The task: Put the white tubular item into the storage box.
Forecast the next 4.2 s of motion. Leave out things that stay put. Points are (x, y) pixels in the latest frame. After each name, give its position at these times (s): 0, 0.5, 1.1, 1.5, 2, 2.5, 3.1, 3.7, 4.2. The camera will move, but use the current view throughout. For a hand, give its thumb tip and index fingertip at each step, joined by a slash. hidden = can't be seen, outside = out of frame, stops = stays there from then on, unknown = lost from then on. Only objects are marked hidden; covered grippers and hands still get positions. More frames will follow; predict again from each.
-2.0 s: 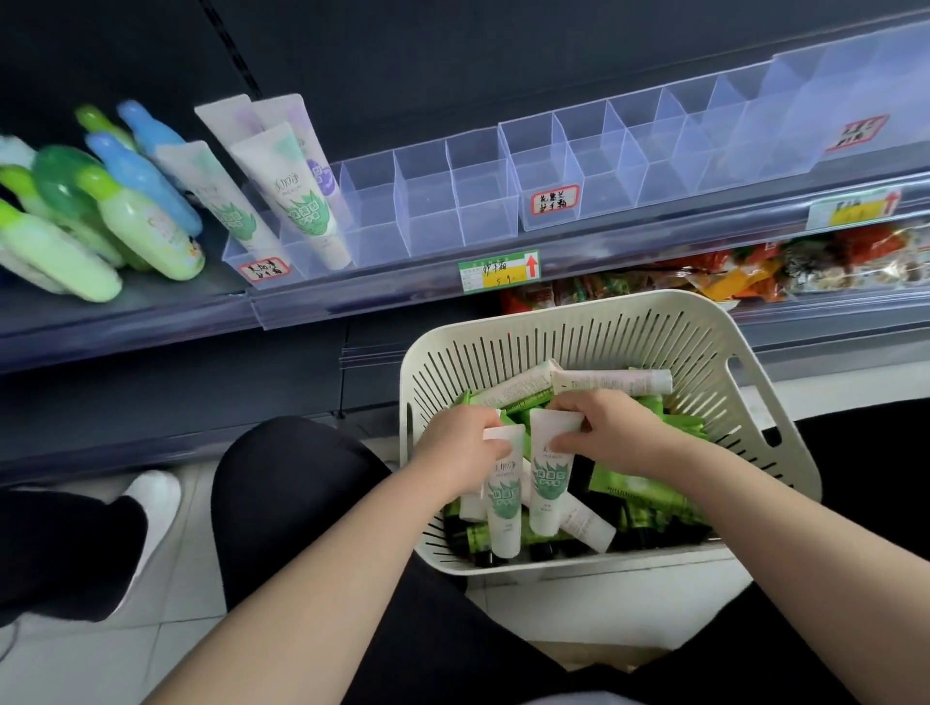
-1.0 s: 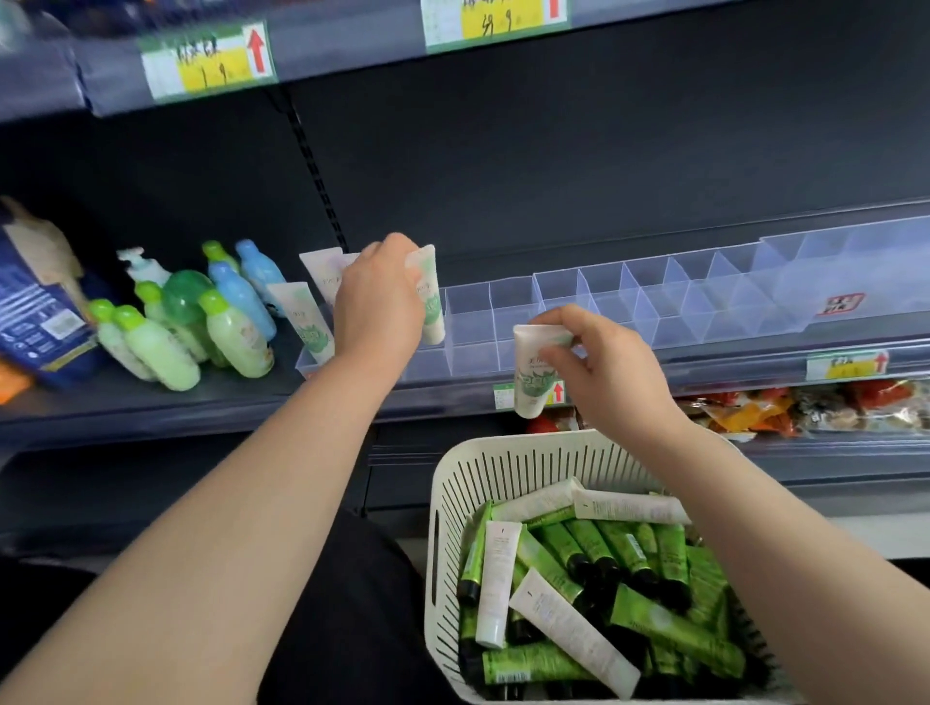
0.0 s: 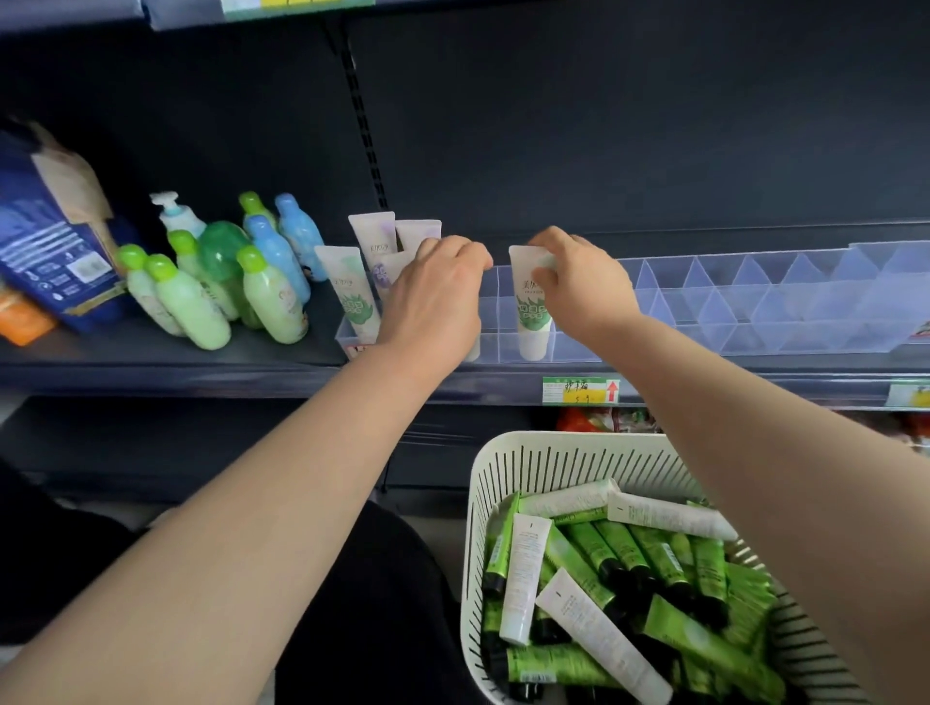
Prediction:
white tube with green leaf print: (472, 327) (463, 301) stops
white tube with purple print: (523, 577) (523, 577) (523, 577) (523, 577) (553, 576) (588, 552) (607, 513) (648, 199) (505, 215)
white tube with purple print: (670, 516) (670, 516) (670, 516) (657, 539) (653, 536) (660, 556) (673, 534) (690, 282) (564, 213)
left hand: (447, 292)/(483, 247) (517, 371)/(555, 358) (543, 547)/(566, 527) (540, 545)/(563, 523) (527, 554)/(531, 544) (575, 545)/(560, 534) (578, 470)/(586, 454) (564, 183)/(586, 167) (476, 177)/(494, 174)
right hand: (546, 265)/(535, 243) (608, 323)/(600, 291) (704, 537)/(678, 489) (668, 536)/(676, 527) (641, 537)/(646, 514) (643, 541)/(666, 535) (657, 490)/(662, 479) (707, 248)/(704, 232) (594, 185)/(577, 175)

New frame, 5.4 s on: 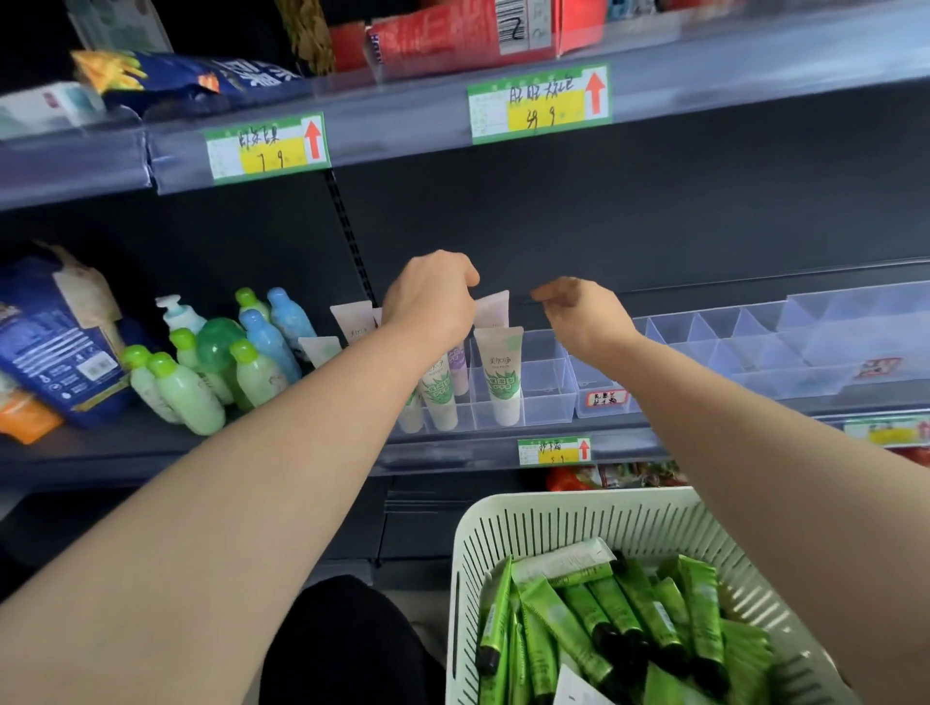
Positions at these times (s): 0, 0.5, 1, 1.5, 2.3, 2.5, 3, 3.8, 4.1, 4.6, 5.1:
white tube with green leaf print: (562, 561) (562, 561) (562, 561) (565, 585) (566, 571) (564, 570) (558, 566) (698, 607) (703, 610) (681, 618) (664, 644)
white tube with purple print: (578, 690) (578, 690) (578, 690) (578, 690) outside outside outside outside outside outside outside
left hand: (438, 291)/(474, 270) (533, 440)/(557, 425) (524, 584)/(547, 579) (526, 598)/(547, 586) outside/(576, 670) outside/(578, 663) outside/(589, 695) outside outside outside outside
right hand: (558, 296)/(536, 288) (632, 465)/(606, 459) (637, 575)/(611, 537) (588, 581)/(604, 591) (611, 573)/(625, 549) (599, 569)/(619, 563) (586, 566)/(593, 552) (698, 567)/(692, 555) (705, 572)/(699, 560) (683, 579)/(676, 569) (665, 598)/(661, 588)

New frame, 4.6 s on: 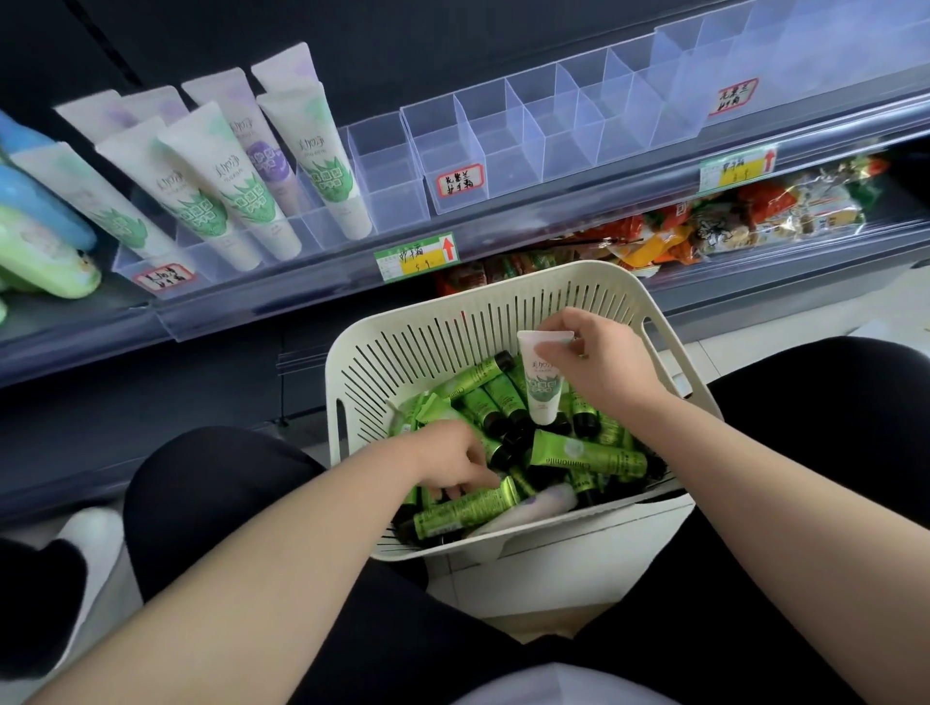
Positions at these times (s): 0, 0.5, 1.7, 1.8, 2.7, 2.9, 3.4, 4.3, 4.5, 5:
white tube with green leaf print: (543, 376) (530, 401) (499, 277) (491, 246) (402, 67) (377, 96) (379, 145) (369, 112) stops
white tube with purple print: (525, 513) (515, 510) (410, 291) (397, 260) (342, 26) stops
left hand: (500, 480)/(481, 482) (473, 505)/(464, 500) (387, 242)/(394, 241) (373, 205)/(380, 200) (312, 28)/(343, 41) (262, 3)/outside (253, 163)/(289, 148) (299, 278)/(241, 215) (301, 277)/(241, 211) (289, 258)/(238, 194)
right hand: (544, 342)/(538, 335) (529, 363)/(525, 355) (501, 232)/(497, 221) (492, 196)/(487, 181) outside (374, 22)/(368, 21) (382, 89)/(366, 60) (428, 237)/(387, 175) (425, 236)/(386, 172) (417, 220)/(380, 167)

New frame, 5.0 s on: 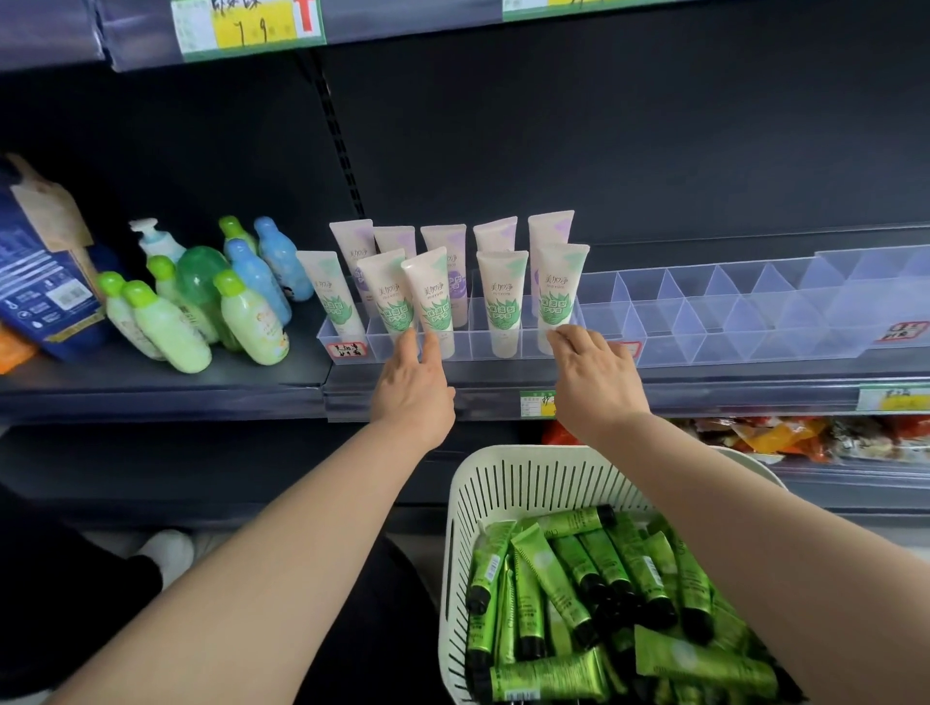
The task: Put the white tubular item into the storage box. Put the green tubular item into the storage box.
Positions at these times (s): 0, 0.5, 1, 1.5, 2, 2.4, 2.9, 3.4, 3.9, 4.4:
clear divided storage box: (452, 326) (452, 310) stops
cream slotted plastic basket: (632, 589) (632, 589) (632, 589) (632, 589) (632, 589) (633, 591) (690, 589) (742, 598) (775, 611) (776, 595)
left hand: (451, 380)/(428, 322) (448, 363)/(426, 310) (483, 354)/(462, 313) (585, 363)/(594, 334) (637, 433)/(663, 443) (473, 490)/(476, 441) (507, 500)/(508, 425) (547, 506)/(542, 423) (584, 510)/(591, 455) (590, 552)/(604, 537)
right hand: (574, 378)/(551, 326) (563, 356)/(546, 317) (647, 363)/(644, 310) (693, 402)/(654, 396) (736, 473)/(706, 433) (782, 516)/(750, 428) (827, 512)/(791, 427) (868, 510)/(829, 424) (838, 540)/(809, 458) (706, 580)/(701, 548)

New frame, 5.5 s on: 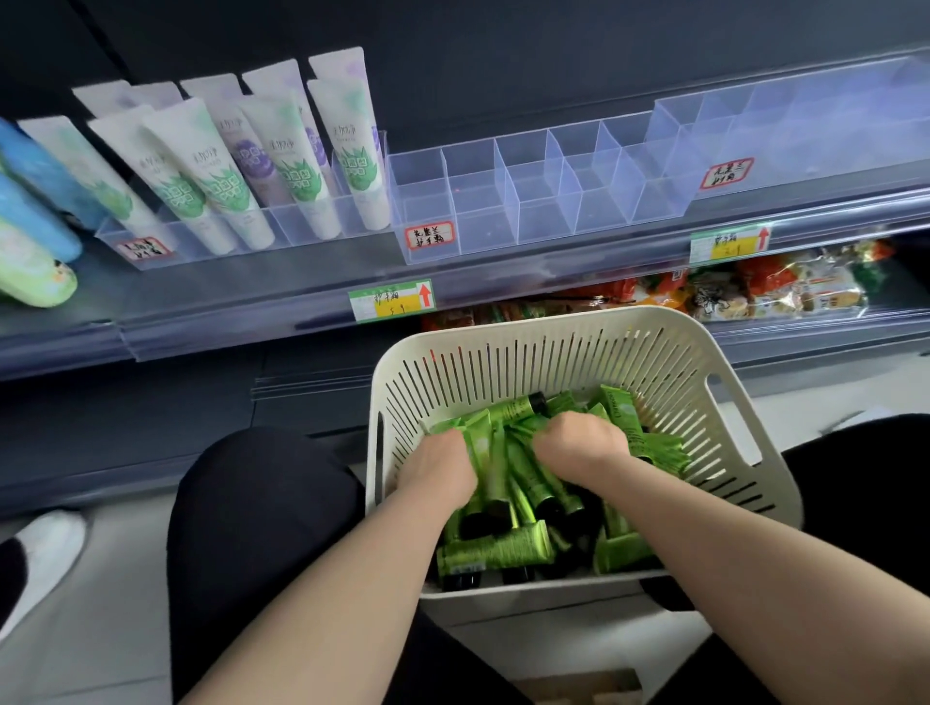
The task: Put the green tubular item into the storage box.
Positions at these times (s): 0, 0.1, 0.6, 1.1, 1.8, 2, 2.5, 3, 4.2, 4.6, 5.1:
green tube with black cap: (490, 462) (492, 454) (475, 473) (490, 445) (402, 81) (388, 63) (390, 125) stops
green tube with black cap: hidden hidden (501, 447) (600, 391) (503, 114) (462, 47) (427, 74) (416, 130) (422, 135) stops
green tube with black cap: hidden hidden hidden hidden hidden hidden hidden hidden hidden (558, 401) (539, 419)
left hand: (446, 466)/(458, 447) (457, 472)/(469, 452) (464, 449)/(456, 420) (492, 468)/(468, 443) (371, 50)/(375, 27) (359, 5)/(379, 7) (364, 46)/(385, 49) (314, 37)/(346, 23) (466, 424)/(485, 409) (443, 434)/(452, 423) (448, 448)/(452, 440)
right hand: (549, 434)/(554, 450) (554, 431)/(556, 445) (500, 416)/(512, 408) (590, 353)/(599, 342) (508, 78)/(506, 39) (482, 14)/outside (441, 21)/outside (428, 86)/(419, 72) (572, 398)/(553, 392) (558, 431)/(545, 418) (567, 438)/(557, 410)

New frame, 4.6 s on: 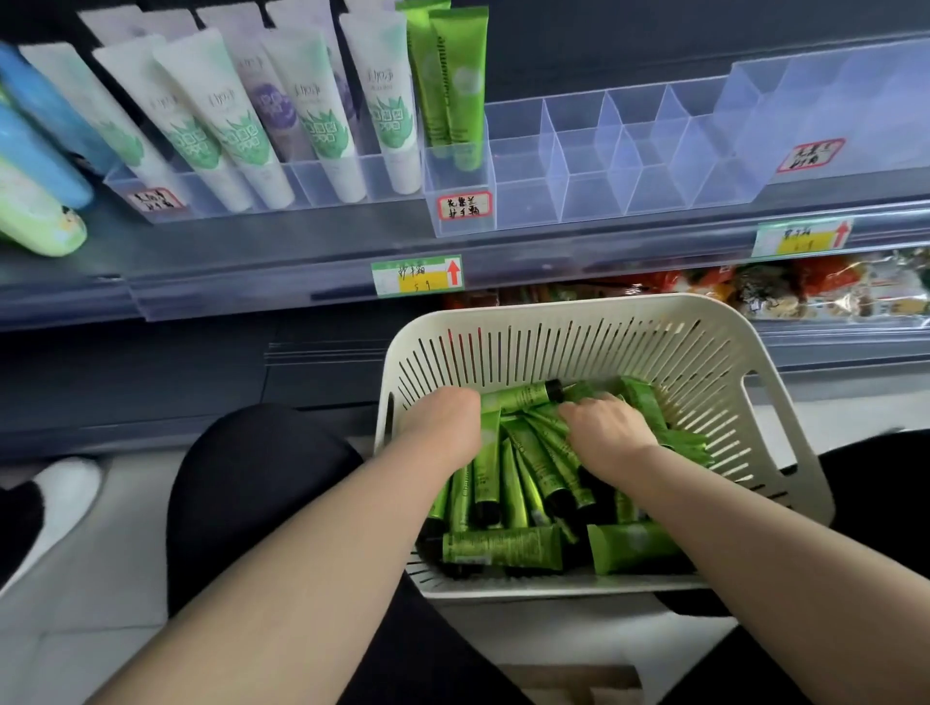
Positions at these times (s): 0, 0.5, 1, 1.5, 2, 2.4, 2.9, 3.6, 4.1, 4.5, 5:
green tube with black cap: (487, 465) (487, 465) (485, 470) (505, 453) (547, 74) (532, 11) (503, 69) stops
green tube with black cap: (584, 395) (563, 414) (584, 429) (588, 428) (630, 175) (602, 33) (559, 21) (536, 88) stops
left hand: (460, 421)/(470, 410) (464, 435)/(469, 426) (494, 449)/(482, 433) (536, 433)/(517, 417) outside outside outside outside (486, 196)/(512, 190) (492, 410)/(502, 391) (506, 418)/(515, 408)
right hand: (582, 427)/(567, 411) (592, 436)/(582, 405) (564, 407)/(585, 403) (567, 399)/(582, 381) (642, 128)/(643, 101) outside outside (558, 29)/outside (604, 221)/(585, 206) (616, 383)/(592, 369) (595, 443)/(592, 378)

